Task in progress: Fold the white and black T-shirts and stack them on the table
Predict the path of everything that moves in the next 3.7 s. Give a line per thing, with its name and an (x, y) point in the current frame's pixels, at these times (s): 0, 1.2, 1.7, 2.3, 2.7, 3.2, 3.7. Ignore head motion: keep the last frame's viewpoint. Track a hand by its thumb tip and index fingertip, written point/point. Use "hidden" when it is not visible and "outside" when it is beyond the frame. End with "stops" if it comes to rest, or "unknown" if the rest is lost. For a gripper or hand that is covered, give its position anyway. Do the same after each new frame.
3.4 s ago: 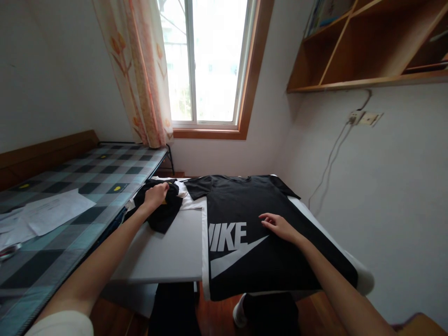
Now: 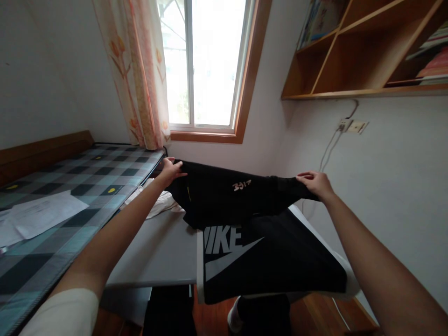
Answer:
black T-shirt with small LIFE print: (231, 193) (229, 205) (213, 202) (210, 197) (222, 176) (226, 212) (226, 182)
left hand: (183, 158)/(181, 160) (229, 209)/(231, 197) (214, 182)/(212, 181) (193, 173)/(194, 169) (180, 148)/(177, 150) (199, 215)/(202, 206) (196, 164)/(197, 162)
right hand: (294, 178)/(297, 177) (269, 207)/(275, 211) (231, 206)/(235, 207) (231, 192)/(235, 191) (259, 148)/(265, 145) (253, 218)/(250, 214) (260, 173)/(260, 172)

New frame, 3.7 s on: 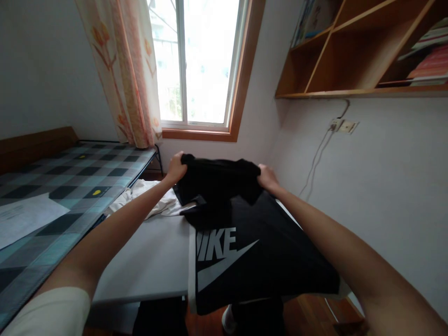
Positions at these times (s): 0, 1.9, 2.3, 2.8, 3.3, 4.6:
black T-shirt with small LIFE print: (220, 184) (241, 216) (235, 207) (240, 214) (242, 220) (255, 240)
left hand: (187, 165)/(189, 163) (209, 181)/(207, 183) (201, 170)/(199, 170) (189, 177)/(189, 174) (185, 187)/(184, 182) (208, 226)/(207, 221)

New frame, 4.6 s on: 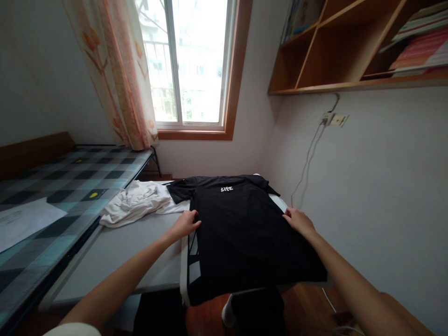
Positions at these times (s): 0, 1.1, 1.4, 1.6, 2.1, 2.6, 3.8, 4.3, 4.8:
black T-shirt with small LIFE print: (242, 231) (244, 255) (240, 244) (234, 232) stops
plain white T-shirt: (135, 203) (135, 203) (135, 203) (135, 202) (131, 187) (199, 179) (234, 176) (225, 205) (220, 205)
left hand: (201, 222)/(200, 217) (200, 264)/(202, 249) (182, 226)/(182, 216) (150, 211)/(148, 195) (128, 182)/(120, 177) (205, 168)/(206, 155) (188, 166)/(190, 166) (189, 224)/(194, 217) (185, 207)/(190, 208)
right hand: (283, 215)/(285, 217) (301, 251)/(306, 248) (287, 230)/(289, 231) (263, 226)/(263, 227) (252, 216)/(253, 217) (242, 188)/(234, 195) (312, 176)/(318, 176) (264, 211)/(261, 206) unknown

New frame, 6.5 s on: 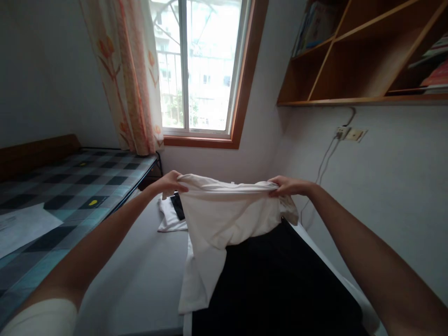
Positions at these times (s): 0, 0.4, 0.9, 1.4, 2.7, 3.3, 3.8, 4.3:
plain white T-shirt: (224, 217) (221, 211) (242, 159) (278, 245) (242, 235) (239, 234) (244, 232) (243, 232)
left hand: (187, 189)/(185, 187) (189, 175)/(186, 174) (189, 139)/(184, 138) (188, 143)/(190, 143) (209, 178)/(208, 181) (201, 192)/(200, 190) (190, 190)/(187, 188) (189, 194)/(188, 193)
right hand: (270, 198)/(266, 194) (265, 196)/(266, 195) (298, 146)/(299, 143) unknown

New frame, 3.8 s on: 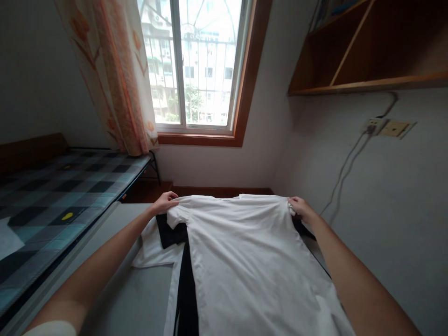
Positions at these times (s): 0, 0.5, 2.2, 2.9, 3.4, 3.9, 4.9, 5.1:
plain white T-shirt: (249, 261) (247, 261) (253, 263) (253, 267) (258, 284) (255, 290) (257, 297) (257, 304)
left hand: (180, 203)/(178, 198) (179, 208)/(178, 205) (204, 267)/(205, 267) (204, 265)/(204, 264) (202, 270)/(200, 260) (213, 302)/(210, 272) outside outside
right hand: (285, 199)/(286, 202) (301, 199)/(295, 198) (292, 211)/(290, 209) (280, 228)/(280, 215) (304, 258)/(309, 262) (322, 286)/(333, 297) outside outside

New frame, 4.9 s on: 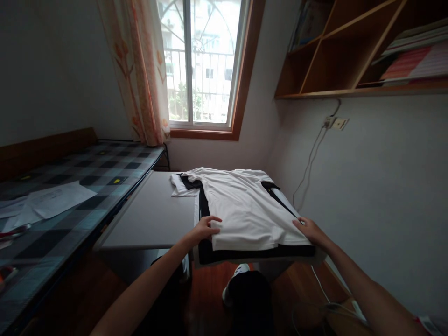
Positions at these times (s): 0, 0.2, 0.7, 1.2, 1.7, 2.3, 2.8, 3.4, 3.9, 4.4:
left hand: (221, 231)/(221, 222) (210, 235)/(211, 228) (204, 232)/(203, 224) (189, 188)/(189, 184) (192, 181)/(192, 181) (194, 192)/(193, 188) (219, 197)/(216, 189) (216, 198)/(213, 189) (199, 198)/(202, 189) (191, 186)/(195, 179)
right hand: (293, 221)/(296, 226) (297, 230)/(300, 233) (297, 229)/(297, 223) (252, 203)/(250, 203) (251, 205)/(249, 205) (250, 204)/(249, 205) (259, 199)/(261, 194) (266, 204)/(267, 197) stops

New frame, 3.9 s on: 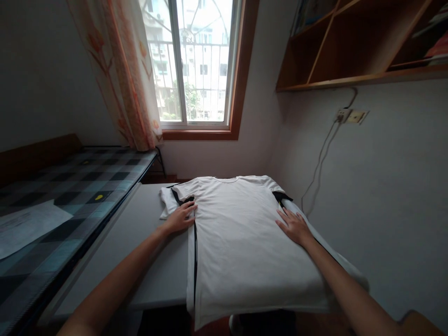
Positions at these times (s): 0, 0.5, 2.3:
black T-shirt with small LIFE print: (185, 200) (185, 200) (299, 233)
large white T-shirt: (169, 203) (169, 203) (378, 249)
left hand: (194, 218)/(198, 206) (184, 204)/(189, 193) (197, 221)/(189, 218)
right hand: (277, 220)/(277, 211) (277, 221)/(277, 211) (296, 205)/(282, 198)

